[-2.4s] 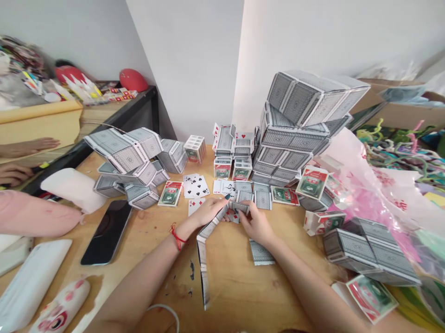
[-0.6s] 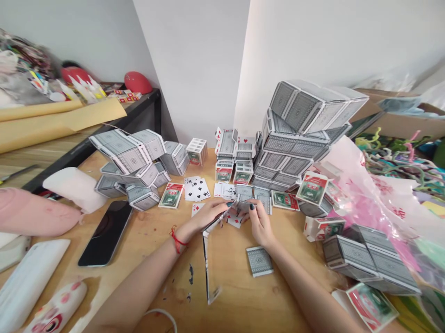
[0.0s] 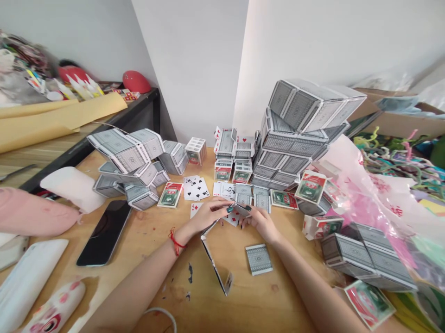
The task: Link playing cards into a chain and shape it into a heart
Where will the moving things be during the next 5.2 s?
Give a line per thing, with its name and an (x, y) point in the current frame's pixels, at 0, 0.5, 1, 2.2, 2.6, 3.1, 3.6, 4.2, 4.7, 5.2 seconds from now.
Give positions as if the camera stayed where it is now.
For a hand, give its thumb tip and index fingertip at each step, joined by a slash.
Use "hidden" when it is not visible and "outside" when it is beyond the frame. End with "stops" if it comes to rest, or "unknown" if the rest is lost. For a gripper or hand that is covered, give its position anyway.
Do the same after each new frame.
chain of linked grey-backed playing cards: (207, 248) (209, 248) (209, 248) (216, 228) (209, 214) (206, 207) stops
folded grey-backed playing card: (240, 212) (238, 213) (239, 215) (246, 205) (251, 199) (250, 203) (243, 210) (244, 211) (249, 207) (247, 211)
left hand: (229, 210)/(235, 205) (231, 210)/(235, 207) (231, 211)/(236, 208) (213, 198)/(218, 191) (248, 245)/(241, 241) (241, 235)/(239, 236) (236, 233)/(236, 234) stops
right hand: (247, 209)/(235, 212) (241, 208)/(236, 219) (242, 208)/(234, 216) (245, 208)/(246, 200) (252, 203)/(256, 198) (252, 203)/(253, 200) (249, 210)/(244, 200) (248, 208)/(246, 205) (251, 208)/(251, 205) (254, 203)/(250, 208)

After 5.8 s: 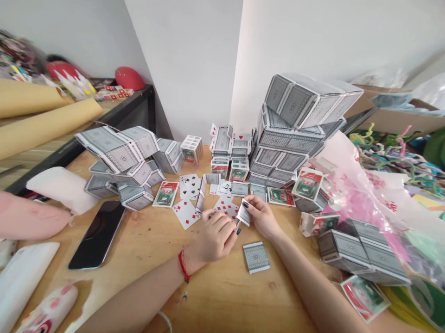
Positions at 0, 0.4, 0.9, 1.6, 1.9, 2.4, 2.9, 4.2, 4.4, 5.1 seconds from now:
left hand: (233, 231)/(234, 233) (233, 230)/(233, 232) (230, 228)/(231, 231) (231, 228)/(230, 233) (231, 226)/(230, 233) (231, 224)/(230, 232) (234, 224)/(233, 228) (239, 227)/(234, 223) (238, 227)/(233, 223) (236, 228)/(235, 227)
right hand: (246, 204)/(246, 202) (247, 212)/(248, 197) (250, 205)/(248, 201) (251, 209)/(250, 206) (248, 210)/(247, 207) (249, 206)/(249, 208) (249, 205)/(250, 208) (247, 208)/(242, 213) (246, 212)/(241, 213) (243, 216)/(241, 217)

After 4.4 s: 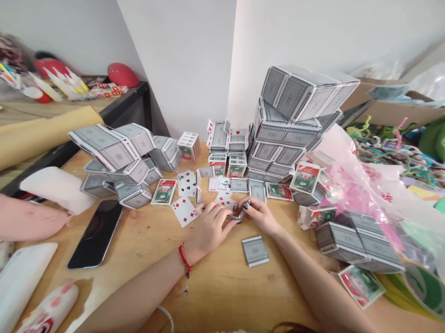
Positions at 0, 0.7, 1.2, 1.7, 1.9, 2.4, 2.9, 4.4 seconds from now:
chain of linked grey-backed playing cards: (199, 198) (199, 198) (201, 202) (214, 234) (212, 230) (213, 230) (216, 233) (215, 236)
folded grey-backed playing card: (242, 210) (239, 213) (243, 221) (238, 241) (239, 241) (239, 242) (243, 244) (248, 242)
red diamonds playing card: (224, 201) (224, 201) (224, 201) (225, 205) (226, 204) (231, 203) (234, 198) (241, 195)
left hand: (236, 222)/(231, 218) (235, 223)/(234, 222) (236, 232)/(236, 227) (202, 208)/(206, 200) (197, 190)/(198, 178) (206, 202)/(218, 187) (208, 210)/(224, 194) (208, 200)/(216, 188)
right hand: (244, 207)/(239, 208) (241, 211)/(239, 212) (245, 201)/(239, 208) (226, 221)/(227, 201) (230, 215)/(229, 200) (236, 211)/(234, 194) (242, 204)/(238, 196) (251, 202)/(247, 201)

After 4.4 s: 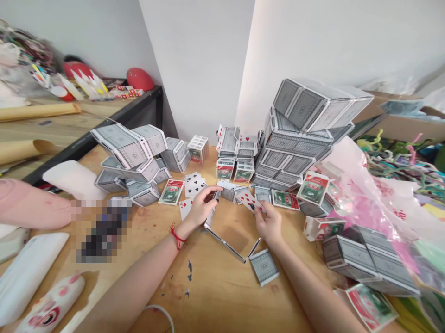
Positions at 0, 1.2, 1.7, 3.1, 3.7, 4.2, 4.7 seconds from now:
chain of linked grey-backed playing cards: (220, 240) (220, 239) (218, 238) (215, 244) (211, 254) (210, 254) (217, 265)
folded grey-backed playing card: (253, 249) (252, 247) (252, 246) (247, 260) (243, 272) (242, 271) (253, 294)
red diamonds playing card: (248, 200) (242, 209) (244, 209) (245, 208) (243, 210) stops
left hand: (214, 202)/(222, 192) (217, 201)/(222, 189) (217, 202)/(224, 191) (219, 200)/(224, 192) (218, 201)/(221, 196) (219, 201)/(222, 197) (224, 207)/(232, 201)
right hand: (257, 208)/(253, 206) (247, 212)/(244, 210) (250, 211)/(243, 207) (251, 210)/(242, 206) (249, 212)/(240, 207) (247, 209)/(238, 206) (245, 209)/(241, 207)

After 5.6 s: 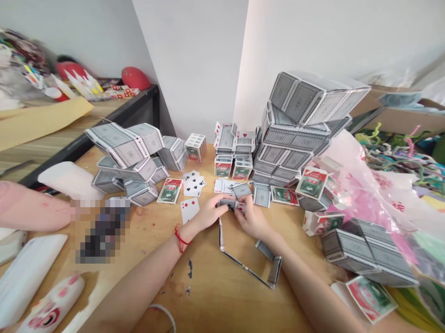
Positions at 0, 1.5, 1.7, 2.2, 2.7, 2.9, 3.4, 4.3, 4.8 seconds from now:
chain of linked grey-backed playing cards: (234, 259) (245, 260) (248, 262) (248, 266) (249, 265) stops
right hand: (237, 210)/(239, 205) (240, 201)/(240, 198) (241, 202)/(242, 198) (246, 206)/(244, 204) (236, 211)/(228, 206) (234, 211)/(230, 206) (235, 211)/(231, 209) (234, 207)/(228, 209) (232, 210)/(231, 218)

